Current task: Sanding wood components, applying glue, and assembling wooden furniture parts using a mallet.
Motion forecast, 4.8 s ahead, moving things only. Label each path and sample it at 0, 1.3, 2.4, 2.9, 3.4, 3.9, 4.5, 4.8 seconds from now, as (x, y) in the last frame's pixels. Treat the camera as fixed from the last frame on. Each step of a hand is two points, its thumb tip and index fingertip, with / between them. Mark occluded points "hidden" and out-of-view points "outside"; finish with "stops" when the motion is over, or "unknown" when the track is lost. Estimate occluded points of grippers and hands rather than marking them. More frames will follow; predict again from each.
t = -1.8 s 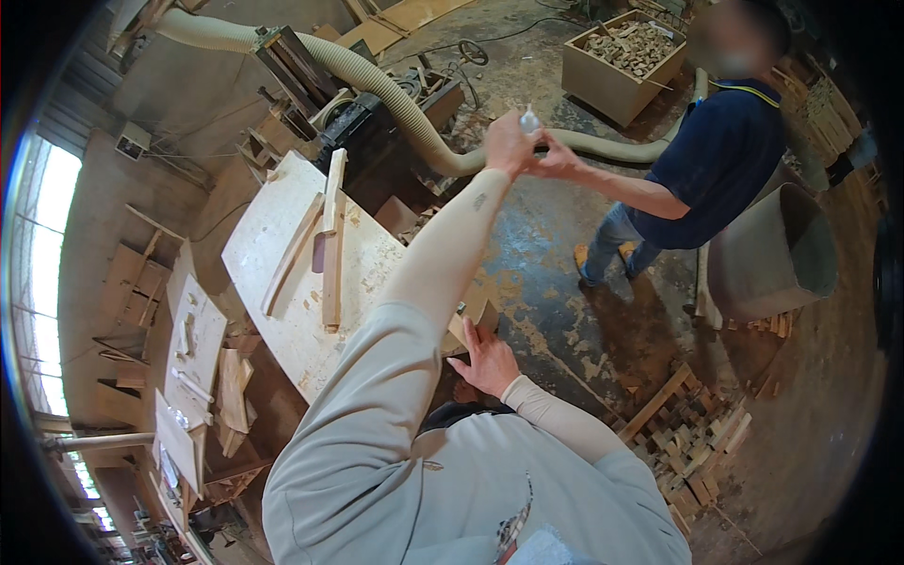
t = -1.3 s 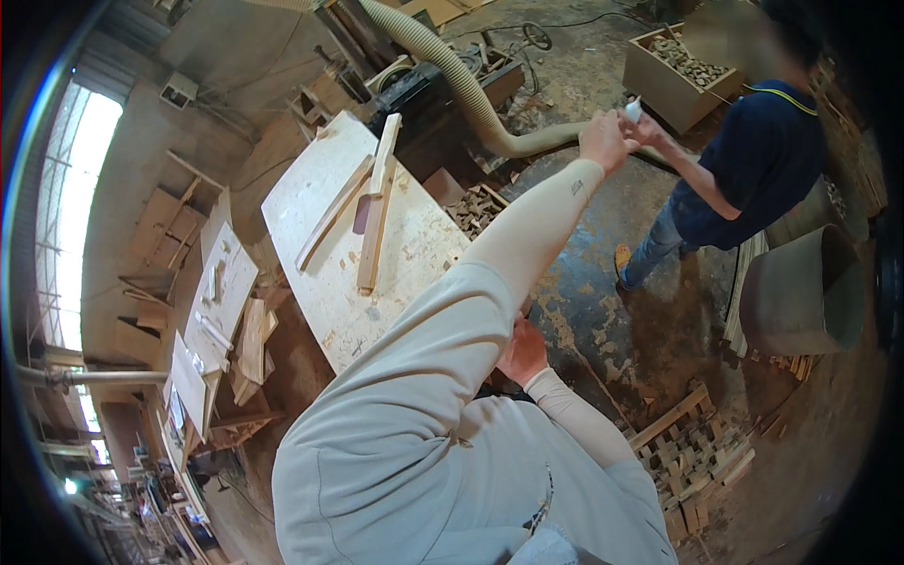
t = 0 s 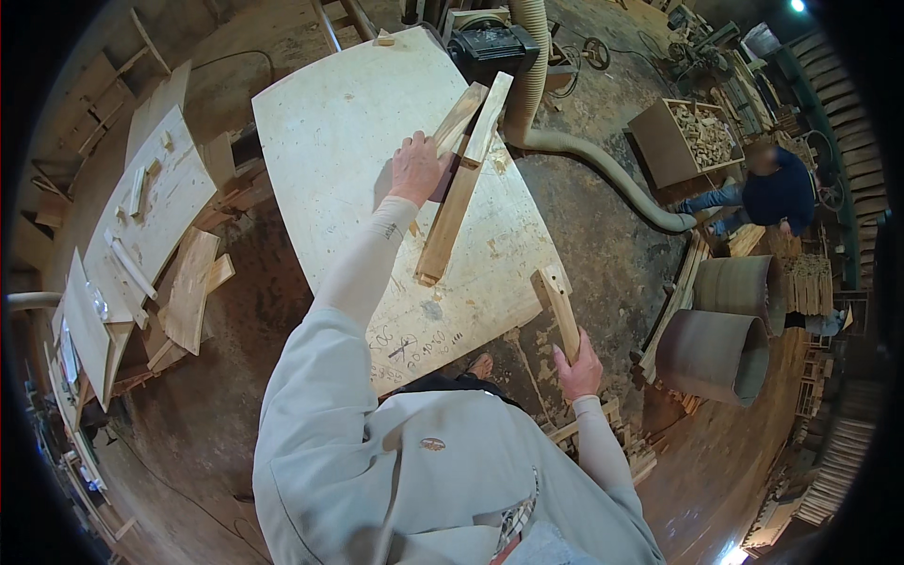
curved wooden slat: (441, 138) (446, 120) (417, 83) (445, 123) (444, 146) (435, 121) (426, 94) (421, 81)
turned wooden lever handle: (566, 322) (544, 298) (532, 245) (551, 297) (556, 318) (554, 320) (541, 278) (531, 246)
left hand: (449, 155)/(432, 148) (461, 154)/(425, 133) (442, 109)/(406, 92) (436, 156)/(428, 131) (427, 173)/(414, 147) unknown
right hand: (558, 350)/(583, 327) (548, 328)/(557, 311) (534, 272)/(542, 261) (554, 319)/(561, 306) (559, 341)/(565, 327) (558, 346)/(565, 331) (544, 306)/(552, 292) (534, 271)/(543, 260)

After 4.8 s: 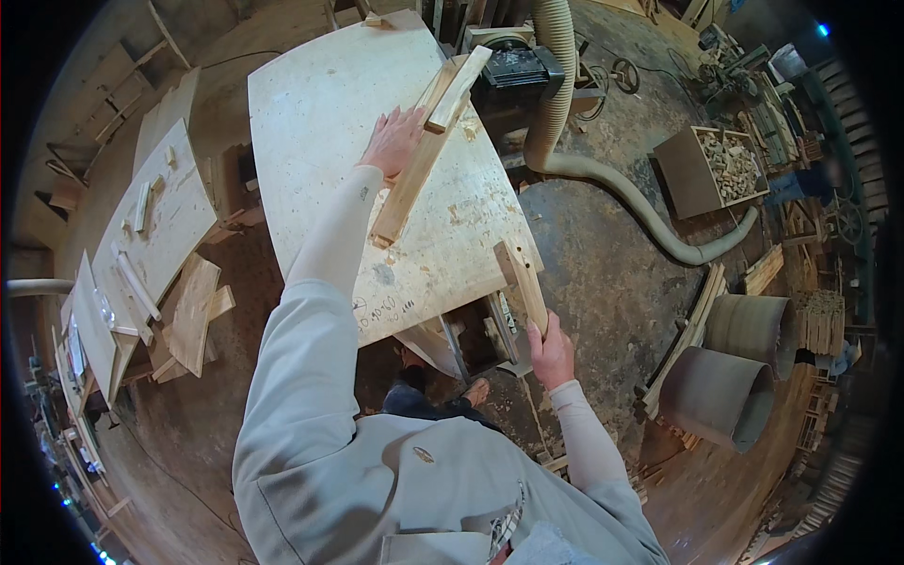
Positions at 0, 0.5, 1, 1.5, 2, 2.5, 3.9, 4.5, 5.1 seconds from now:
curved wooden slat: (425, 110) (429, 115) (427, 138) (446, 171) (442, 175) (447, 162) (429, 116) (438, 168) (455, 152)
turned wooden lever handle: (533, 297) (537, 298) (543, 342) (549, 363) (549, 361) (547, 359) (536, 305) (546, 351) (547, 358)
left hand: (420, 129)/(420, 108) (428, 133)/(423, 111) (418, 177)/(422, 138) (437, 194)/(435, 168) (430, 214)/(427, 183) (438, 192)/(436, 165) (426, 136)/(426, 112) (424, 179)/(421, 153) (447, 170)/(448, 149)
right hand: (533, 325)/(544, 312) (536, 326)/(546, 316) (545, 369)/(554, 355) (550, 391)/(559, 376) (549, 390)/(559, 374) (548, 390)/(558, 373) (537, 336)/(547, 326) (546, 381)/(556, 367) (547, 389)/(557, 374)

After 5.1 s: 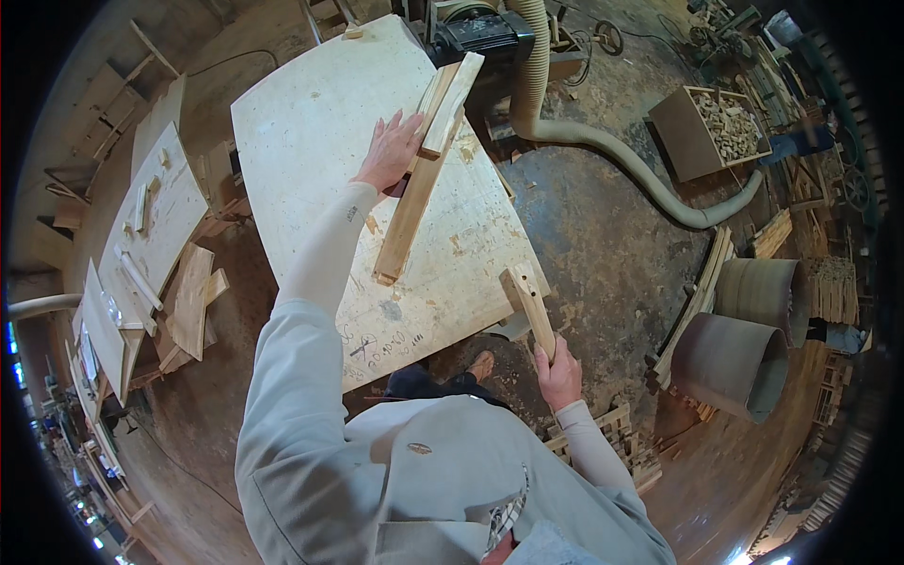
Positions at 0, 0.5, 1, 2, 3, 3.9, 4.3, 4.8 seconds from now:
curved wooden slat: (427, 116) (410, 76) (401, 62) (404, 59) (405, 113) (426, 105) (422, 88) (407, 62)
turned wooden lever handle: (538, 316) (522, 267) (514, 246) (512, 242) (536, 309) (537, 315) (528, 293) (514, 249)
left hand: (419, 134)/(420, 114) (400, 94)/(403, 79) (396, 81)/(397, 64) (396, 78)/(399, 65) (393, 148)/(382, 143) (419, 127)/(409, 116) (414, 102)/(404, 94) (403, 70)/(397, 64)
right hand: (540, 349)/(550, 333) (523, 301)/(534, 288) (517, 276)/(528, 267) (512, 268)/(526, 265) (538, 341)/(549, 330) (539, 346)/(549, 332) (531, 326)/(542, 313) (516, 279)/(528, 268)

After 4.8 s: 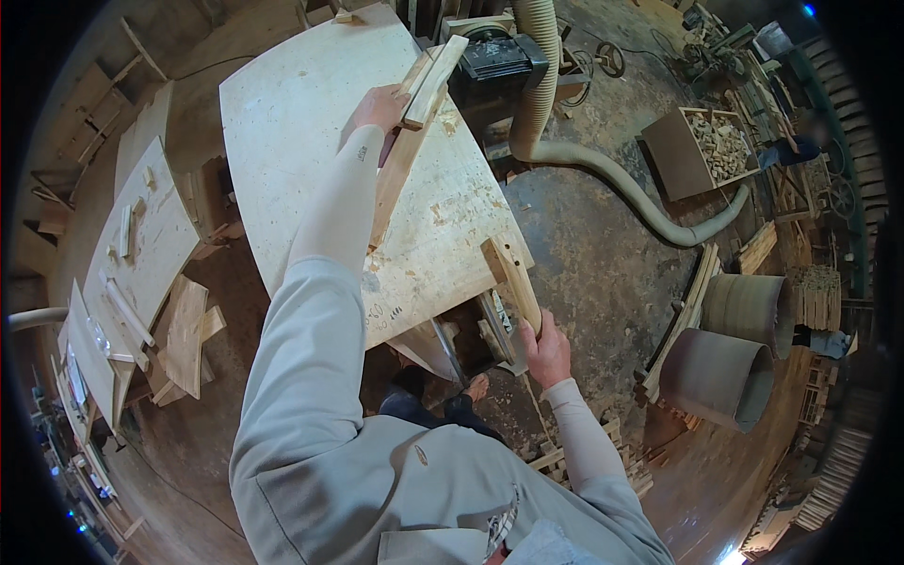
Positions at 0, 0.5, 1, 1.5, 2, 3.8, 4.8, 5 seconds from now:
curved wooden slat: (412, 85) (415, 88) (429, 114) (431, 144) (436, 130) (426, 111) (531, 284) (573, 360)
turned wooden lever handle: (523, 292) (526, 294) (538, 333) (541, 347) (541, 349) (537, 317) (556, 410) (556, 410)
left hand: (409, 94)/(401, 86) (411, 98)/(407, 91) (427, 134)/(418, 118) (419, 155)/(410, 138) (431, 144)/(422, 133) (426, 122)/(412, 104) (492, 282)/(495, 257) (549, 348)/(553, 331)
right hand: (525, 323)/(536, 310) (528, 328)/(538, 316) (539, 362)/(549, 350) (543, 378)/(553, 365) (543, 380)/(553, 365) (538, 353)/(547, 346) (585, 373)/(612, 344) (599, 374)/(604, 347)

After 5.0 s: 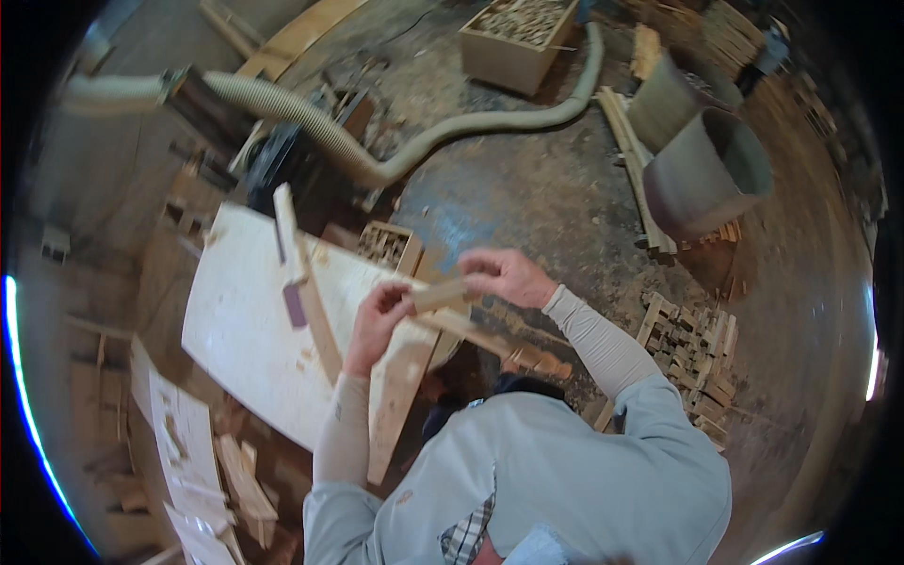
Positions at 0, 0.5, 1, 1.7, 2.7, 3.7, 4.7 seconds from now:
curved wooden slat: (441, 294) (533, 290) hidden hidden hidden hidden hidden
left hand: (410, 302)/(408, 288) (470, 295)/(460, 279) (462, 295)/(453, 288) (464, 290)/(459, 284) (447, 255)/(434, 247) (710, 360)/(707, 357) (711, 398)/(702, 390)
right hand: (470, 285)/(462, 262) (541, 286)/(547, 294) (544, 76)/(548, 76) (595, 460)/(600, 453) (577, 478)/(574, 478) (611, 477)/(603, 481) (600, 474)/(589, 478)

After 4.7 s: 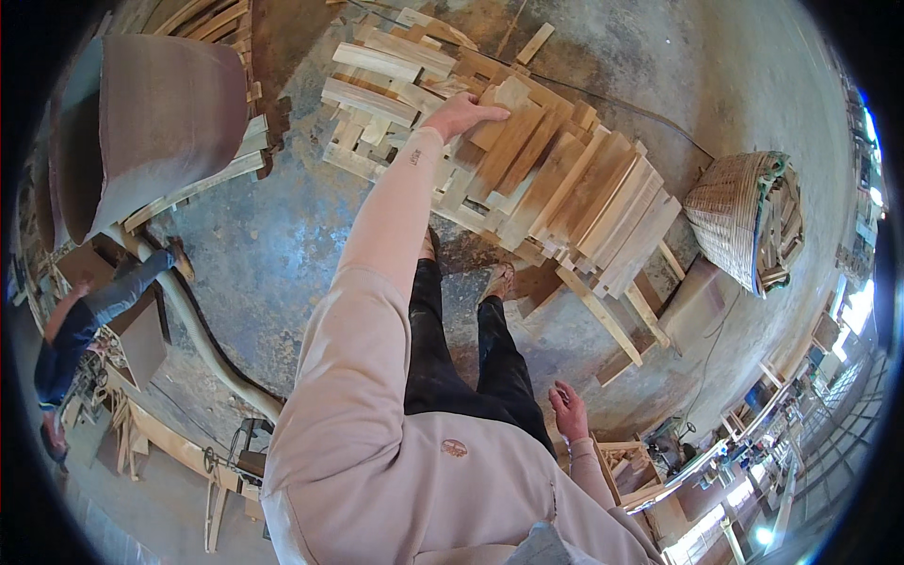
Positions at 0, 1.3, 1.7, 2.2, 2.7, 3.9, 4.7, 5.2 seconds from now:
bundle of short wooden slats: (500, 113) (524, 260) (535, 311) (542, 326) (541, 349) (413, 528) (412, 550) (422, 552)
bundle of short wooden slats: (511, 145) (511, 145) (499, 148) (498, 153) (367, 325) (460, 551) (441, 551) (439, 552)
left hand: (508, 116)/(487, 106) (474, 188)/(480, 179) (511, 152)/(474, 133) (514, 161)/(495, 149) (373, 327)/(370, 294) (453, 552)/(465, 551) (439, 544)/(448, 545) (442, 538)/(447, 547)
right hand: (550, 390)/(554, 383) (520, 280)/(523, 242) (537, 332)/(531, 299) (544, 346)/(539, 312) (552, 360)/(528, 323) (418, 526)/(404, 505) (422, 545)/(391, 543) (431, 545)/(404, 546)

